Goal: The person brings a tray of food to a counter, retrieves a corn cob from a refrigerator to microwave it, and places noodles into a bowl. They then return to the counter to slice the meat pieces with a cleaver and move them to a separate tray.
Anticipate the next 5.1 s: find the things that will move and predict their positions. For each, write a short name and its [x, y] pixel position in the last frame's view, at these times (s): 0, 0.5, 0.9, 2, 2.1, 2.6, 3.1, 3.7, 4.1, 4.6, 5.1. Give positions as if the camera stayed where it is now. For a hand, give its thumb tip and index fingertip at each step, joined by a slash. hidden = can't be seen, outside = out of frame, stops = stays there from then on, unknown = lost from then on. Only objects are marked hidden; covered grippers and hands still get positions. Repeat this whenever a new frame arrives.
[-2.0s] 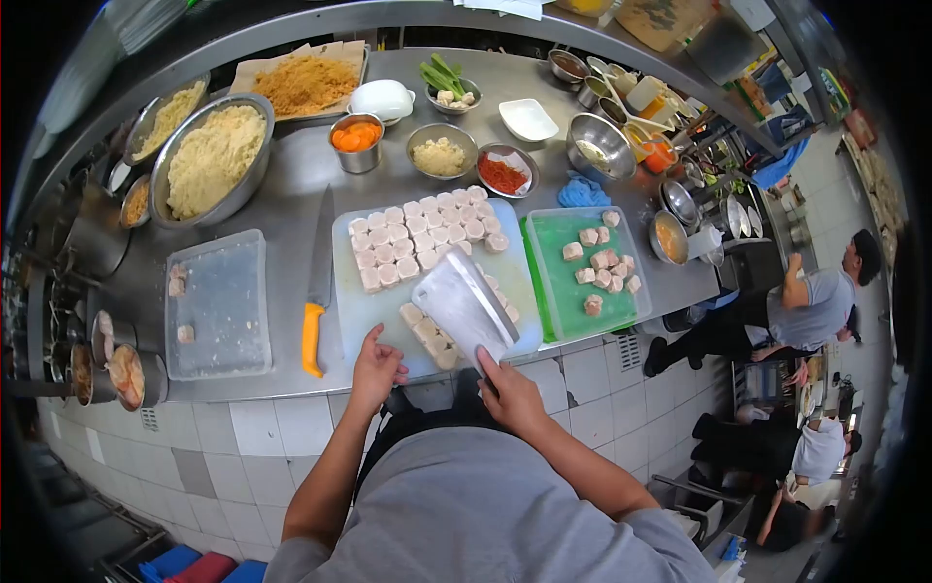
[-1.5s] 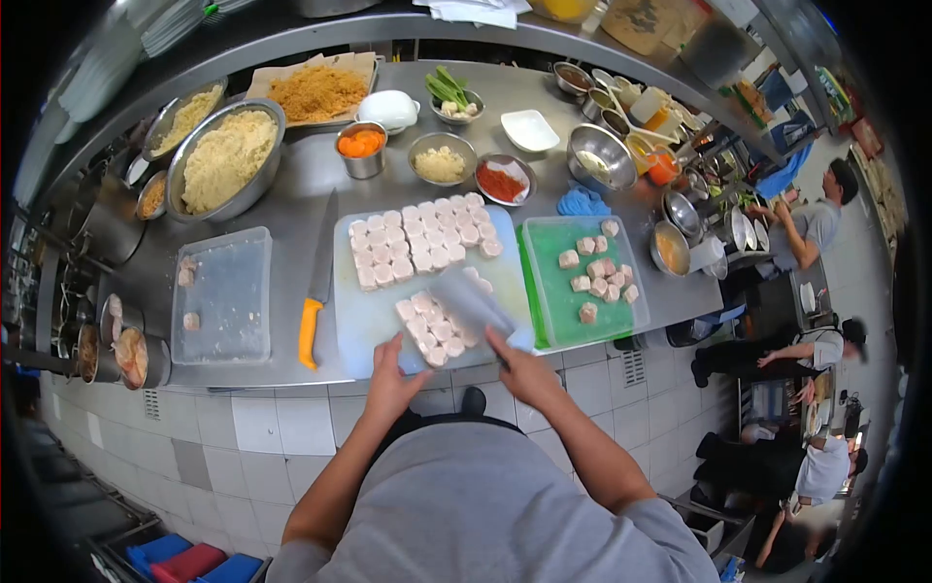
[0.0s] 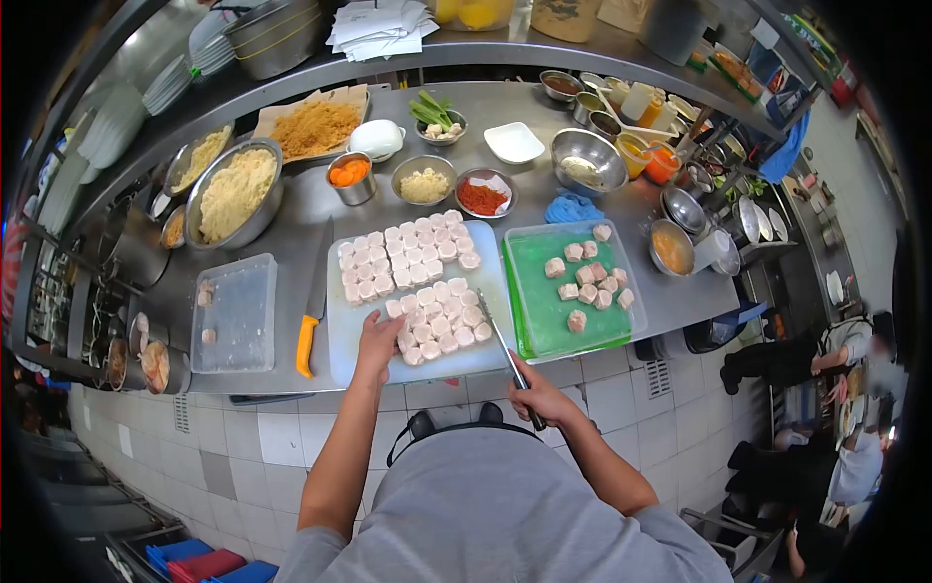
steel cleaver: [499, 338] [513, 334] [509, 339] [600, 336] [602, 338] [605, 335] [561, 327] [517, 314] [490, 294] [463, 282] [455, 284]
slab of stuck-together meat pieces: [440, 319] [442, 320] [418, 329] [369, 327] stops
strip of stuck-together meat pieces: hidden hidden hidden [438, 304] [436, 303] [446, 330] [457, 322] [461, 315] [450, 312] [441, 315] [449, 312]
left hand: [400, 309]/[394, 313] [414, 311]/[413, 300] [394, 324]/[381, 320] [472, 336]/[476, 331] [477, 327]/[477, 321] [465, 310]/[487, 289] [446, 332]/[453, 299] [455, 328]/[446, 307] [441, 329]/[431, 310] stops
right hand: [510, 397]/[509, 350] [518, 382]/[518, 356] [520, 392]/[518, 368] [587, 384]/[591, 368] [589, 385]/[592, 372] [592, 383]/[595, 366] [561, 383]/[562, 355] [527, 372]/[529, 341] [502, 352]/[508, 326] [471, 335]/[478, 308] [469, 336]/[474, 311]

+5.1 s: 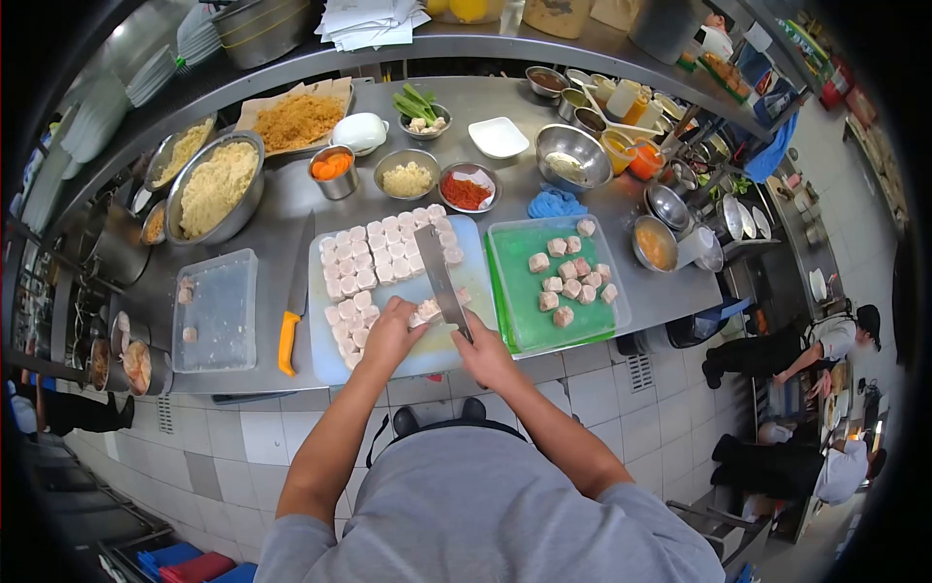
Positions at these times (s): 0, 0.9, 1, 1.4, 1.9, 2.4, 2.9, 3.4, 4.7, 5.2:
steel cleaver: [440, 278] [441, 282] [441, 280] [445, 282] [437, 277] [454, 276] [469, 286] [458, 288] [438, 298] [450, 284]
strip of stuck-together meat pieces: [433, 308] [434, 307] [431, 306] [425, 311] [429, 309] [429, 306] [443, 305] [442, 326] [429, 325] [433, 324]
left hand: [424, 323]/[414, 306] [425, 321]/[416, 303] [424, 322]/[414, 304] [421, 324]/[414, 305] [422, 324]/[414, 305] [420, 321]/[414, 301] [432, 318]/[430, 289] [438, 338]/[433, 311] [424, 340]/[422, 314] [425, 339]/[424, 312]
right hand: [454, 332]/[459, 306] [458, 328]/[464, 300] [456, 332]/[461, 304] [463, 327]/[461, 306] [457, 330]/[462, 302] [475, 326]/[477, 297] [486, 341]/[489, 314] [470, 343]/[477, 312] [453, 346]/[457, 317] [457, 346]/[463, 317]

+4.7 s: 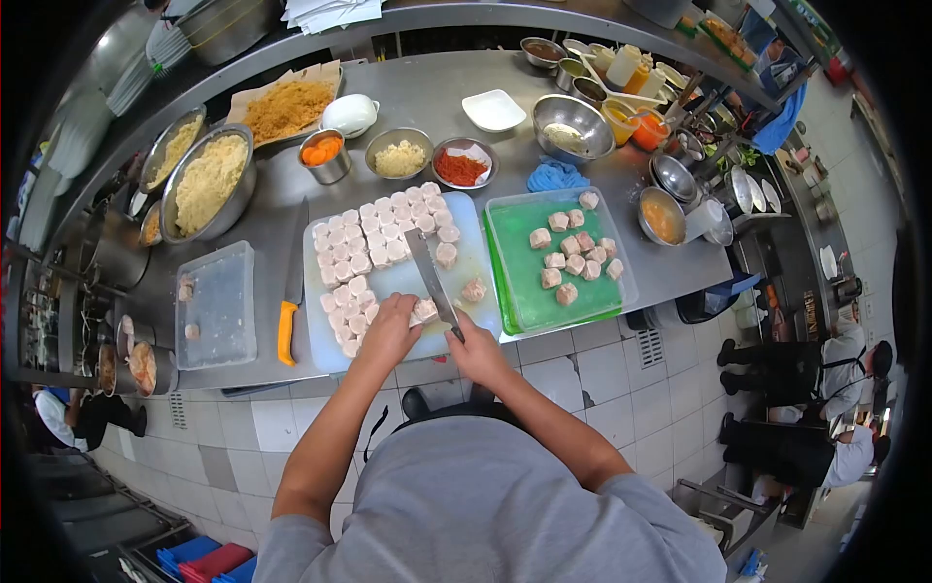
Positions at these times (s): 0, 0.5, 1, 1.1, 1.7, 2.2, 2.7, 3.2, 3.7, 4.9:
steel cleaver: [431, 280] [443, 265] [450, 259] [431, 280] [430, 282] [481, 275] [443, 274] [408, 272] [460, 260] [453, 276]
pink meat piece: [473, 290] [473, 290] [473, 290] [473, 290] [473, 290] [503, 286] stops
right hand: [448, 330]/[452, 299] [452, 330]/[458, 299] [452, 327]/[460, 298] [445, 331]/[451, 302] [448, 329]/[454, 298] [488, 327]/[493, 303] [463, 336]/[465, 306] [436, 337]/[436, 299] [472, 319]/[477, 288] [466, 327]/[470, 298]

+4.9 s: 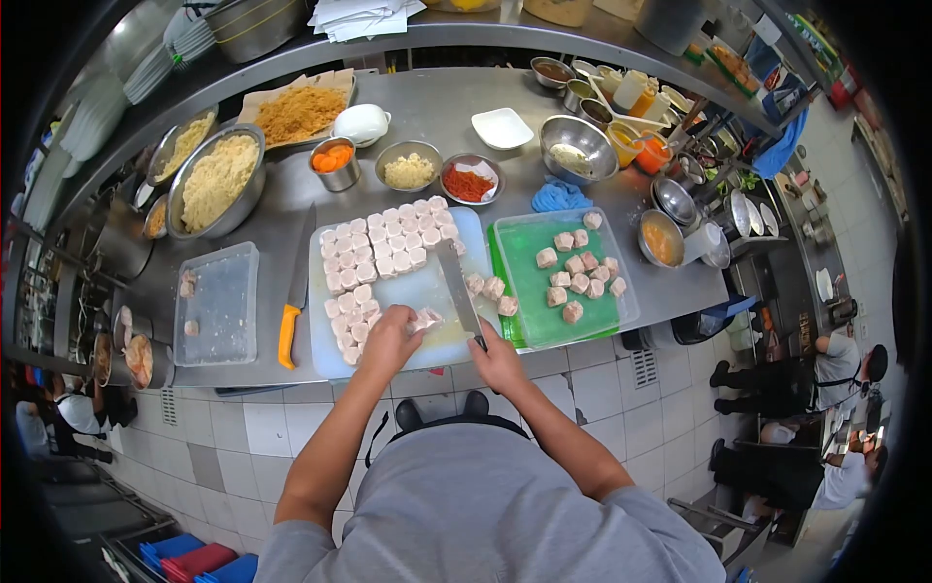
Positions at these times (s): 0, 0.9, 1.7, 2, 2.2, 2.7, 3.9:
steel cleaver: [459, 289] [435, 307] [549, 324] [603, 314] [623, 313] [619, 320] [608, 309]
strip of stuck-together meat pieces: [424, 321] [428, 328] [481, 314] [502, 285] [562, 253] hidden hidden
pink meat piece: [507, 306] [507, 306] [507, 306] [507, 306] [507, 306] [511, 304] [547, 261]
pink meat piece: [494, 289] [494, 289] [494, 289] [527, 282] [564, 281] hidden hidden
left hand: [420, 331]/[414, 314] [424, 341]/[418, 325] [486, 327]/[495, 282] [517, 288]/[504, 272] [567, 250]/[549, 238] [515, 311]/[522, 259] [549, 276]/[542, 244]
right hand: [470, 339]/[475, 311] [451, 355]/[455, 322] [557, 372]/[554, 358] [596, 362]/[594, 352] [614, 355]/[612, 348] [612, 362]/[611, 355] [600, 353]/[599, 344]

